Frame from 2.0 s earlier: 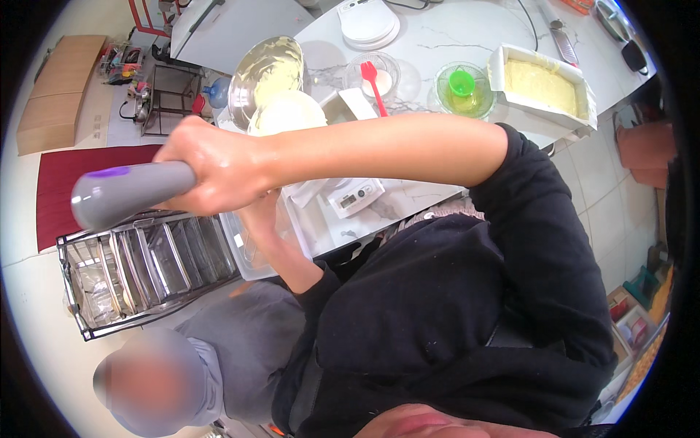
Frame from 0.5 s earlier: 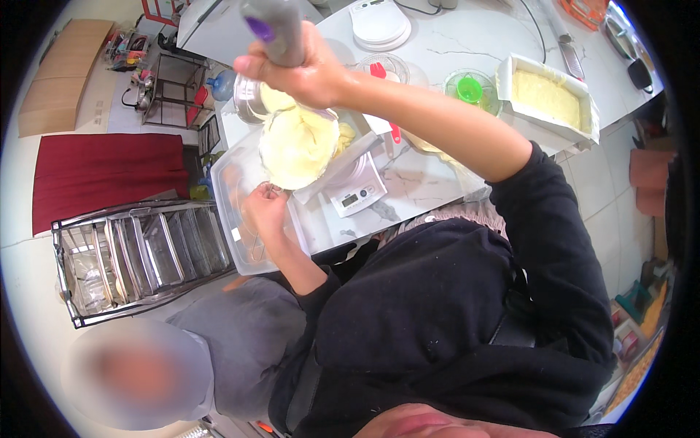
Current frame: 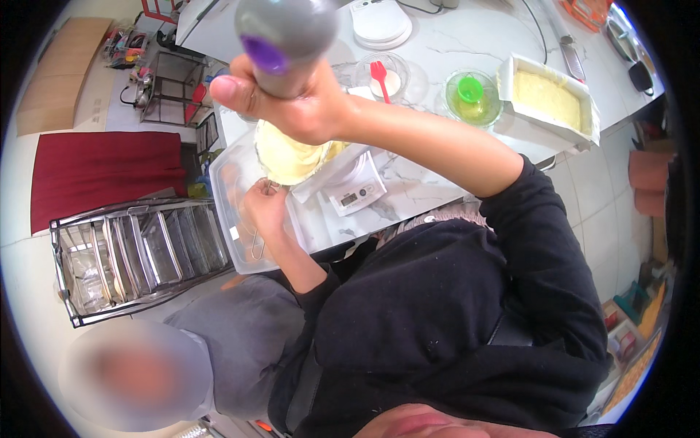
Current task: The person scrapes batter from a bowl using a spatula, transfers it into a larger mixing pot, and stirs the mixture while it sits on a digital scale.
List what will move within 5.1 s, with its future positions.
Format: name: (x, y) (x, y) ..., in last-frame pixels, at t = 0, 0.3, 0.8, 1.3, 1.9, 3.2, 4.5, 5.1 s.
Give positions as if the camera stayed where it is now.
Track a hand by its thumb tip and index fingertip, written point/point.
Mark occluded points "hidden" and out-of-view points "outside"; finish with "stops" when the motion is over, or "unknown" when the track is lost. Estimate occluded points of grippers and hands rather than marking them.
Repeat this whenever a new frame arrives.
purple spatula with grey handle: (284, 79) (382, 24) (323, 49) (340, 63) (367, 62) (371, 75) (366, 71) (375, 75)
metal sieve with wire handle: (293, 153) (296, 146) (307, 140) (294, 146) (299, 140) (295, 145) (296, 140) (299, 138)
right hand: (218, 82)/(257, 96) outside/(346, 42) (289, 33)/(323, 65) (336, 32)/(339, 34) (471, 19)/(388, 19) unknown

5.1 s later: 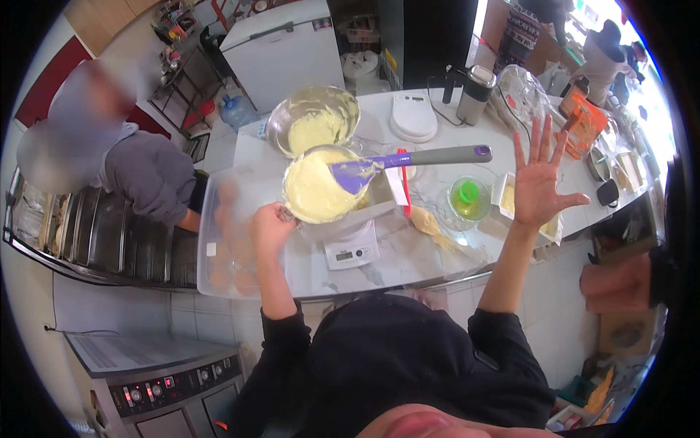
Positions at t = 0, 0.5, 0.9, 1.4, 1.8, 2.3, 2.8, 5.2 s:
right hand: (593, 202)/(563, 128) (588, 198)/(572, 140) (585, 224)/(582, 176) (569, 244)/(568, 203) (576, 259)/(576, 219) (576, 260)/(576, 222) unknown

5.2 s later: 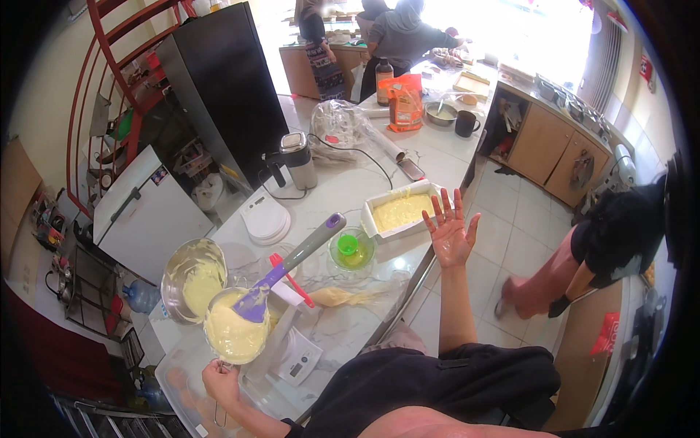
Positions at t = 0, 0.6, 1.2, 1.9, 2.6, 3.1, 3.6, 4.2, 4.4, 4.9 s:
white paper tissue: hidden hidden hidden hidden (352, 111) (352, 133) (346, 129) (361, 133) (344, 143) (324, 145)

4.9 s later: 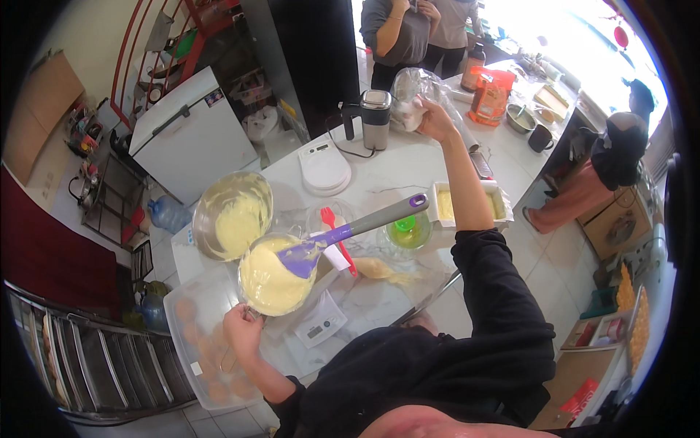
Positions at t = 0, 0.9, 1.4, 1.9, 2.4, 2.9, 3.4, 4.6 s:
purple spatula with grey handle: (349, 231) (341, 229) (329, 217) (329, 220) (357, 223) (344, 227) (341, 228) (343, 217)
metal sieve with wire handle: (277, 276) (272, 280) (263, 269) (263, 269) (279, 268) (270, 273) (268, 277) (275, 281)
white paper tissue: (410, 113) (388, 184) stops
left hand: (263, 318)/(252, 317) (259, 315)/(251, 312) (254, 301)/(245, 301) (253, 304)/(245, 302) (264, 308)/(254, 306) (258, 310)/(247, 312) (255, 315)/(247, 315) (255, 324)/(246, 321)
right hand: (421, 95)/(412, 99) (412, 125)/(396, 106) outside unknown

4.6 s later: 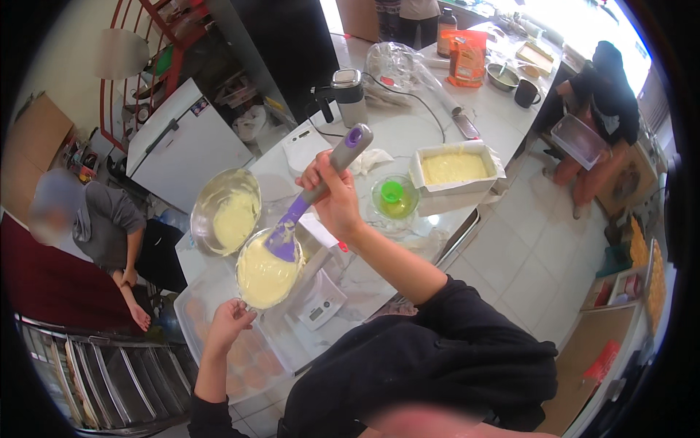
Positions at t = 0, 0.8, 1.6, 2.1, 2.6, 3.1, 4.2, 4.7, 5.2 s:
purple spatula with grey handle: (311, 194) (307, 179) (287, 192) (251, 232) (278, 250) (268, 241) (255, 259) (223, 269) (197, 256)
metal sieve with wire handle: (268, 269) (276, 261) (265, 261) (261, 260) (257, 269) (273, 271) (261, 266) (257, 268) (240, 272)
left hand: (254, 313)/(245, 312) (267, 320)/(262, 305) (270, 311)/(265, 311) (277, 306)/(271, 309) (276, 307)/(269, 311) (287, 309)/(280, 314) (281, 306)/(274, 310) (277, 307)/(270, 310) (256, 315)/(250, 318)
right hand: (323, 159)/(321, 165) (310, 154)/(301, 153) (304, 139)/(297, 161) (272, 177)/(277, 207) (224, 260)/(263, 274) (226, 254)/(261, 266) (233, 241)/(266, 256) (191, 255)/(227, 272) (157, 251)/(195, 265)

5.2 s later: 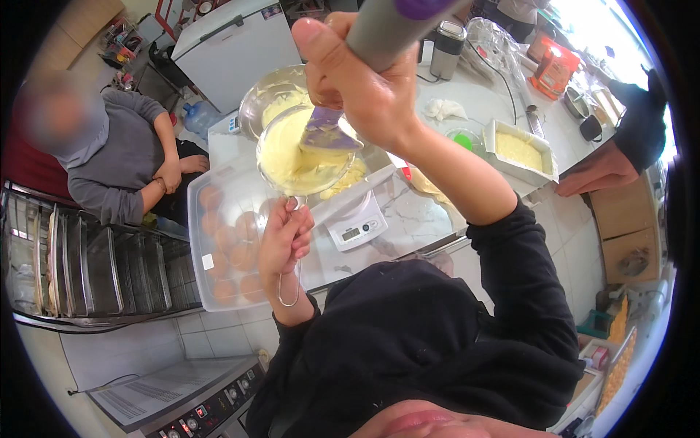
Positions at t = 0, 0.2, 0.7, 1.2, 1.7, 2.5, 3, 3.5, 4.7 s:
purple spatula with grey handle: (355, 66) (343, 99) (369, 83) (401, 108) (382, 72) (376, 100) (371, 98) (372, 114) (395, 45)
metal sieve with wire handle: (305, 152) (297, 162) (317, 165) (313, 165) (323, 161) (315, 164) (305, 166) (300, 173) (320, 159)
left hand: (305, 206)/(294, 208) (308, 207)/(298, 209) (312, 216)/(300, 217) (319, 210)/(307, 211) (319, 214)/(306, 215) (318, 212)/(307, 214) (311, 211)/(300, 213) (311, 212)/(300, 213) (317, 216)/(305, 216)
right hand: (304, 33)/(334, 81) (284, 70)/(319, 113) (314, 66)/(339, 97) (335, 83)/(365, 125) (346, 46)/(361, 82) (331, 78)/(355, 120) (316, 86)/(346, 114) (307, 97)/(344, 134) (350, 27)/(370, 65)

